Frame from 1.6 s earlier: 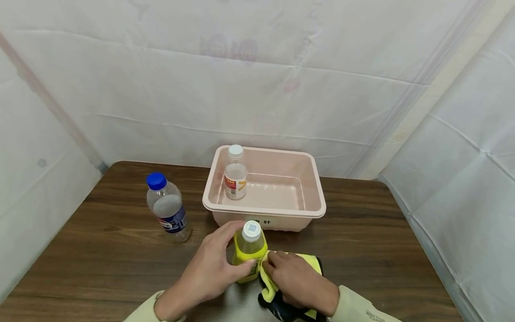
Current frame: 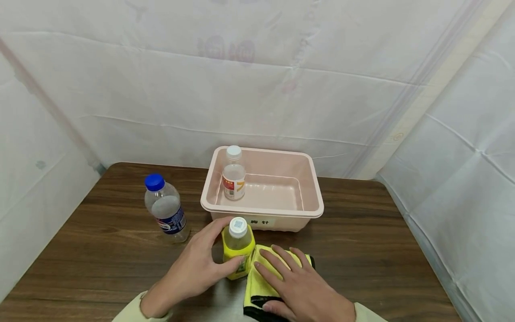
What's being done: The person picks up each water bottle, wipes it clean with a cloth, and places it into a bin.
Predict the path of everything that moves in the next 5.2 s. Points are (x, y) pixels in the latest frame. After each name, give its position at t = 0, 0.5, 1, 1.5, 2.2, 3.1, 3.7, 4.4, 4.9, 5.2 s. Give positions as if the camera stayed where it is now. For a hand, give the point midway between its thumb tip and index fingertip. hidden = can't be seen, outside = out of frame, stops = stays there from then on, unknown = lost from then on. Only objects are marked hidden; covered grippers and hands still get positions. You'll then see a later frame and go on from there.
right hand: (252, 286) (259, 279) (265, 261) (271, 246) (283, 226) (304, 194) (309, 179) (308, 188) stops

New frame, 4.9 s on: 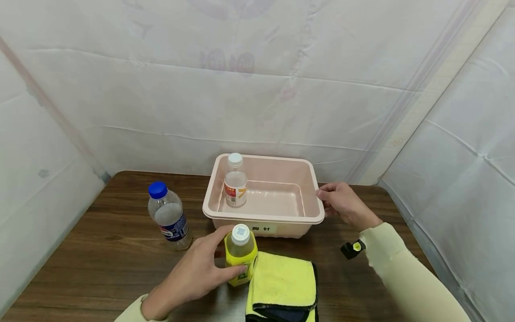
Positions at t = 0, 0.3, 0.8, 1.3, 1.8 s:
yellow-labelled bottle with white cap: (241, 255) (242, 254) (244, 252) (247, 249) (249, 245)
left hand: (240, 249) (242, 248) (245, 247) (247, 243) (249, 239)

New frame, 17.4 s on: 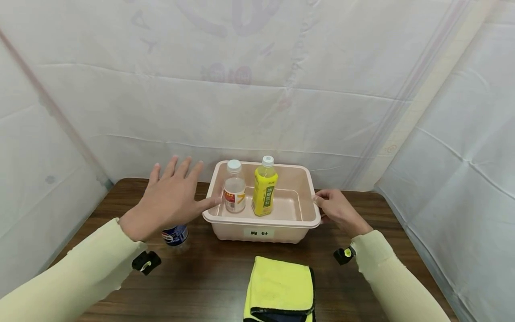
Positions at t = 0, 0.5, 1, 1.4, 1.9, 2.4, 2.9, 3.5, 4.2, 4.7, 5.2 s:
left hand: (205, 180) (190, 174) (178, 170) (164, 169) (153, 172) (151, 179) (150, 186) (151, 197) (154, 205) (160, 213) (167, 215)

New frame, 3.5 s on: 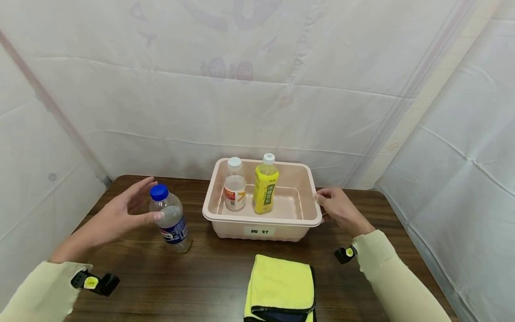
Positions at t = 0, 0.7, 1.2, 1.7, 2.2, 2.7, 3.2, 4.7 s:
left hand: (150, 195) (153, 203) (160, 211) (166, 214) (168, 213) (166, 212) (164, 211) (166, 218)

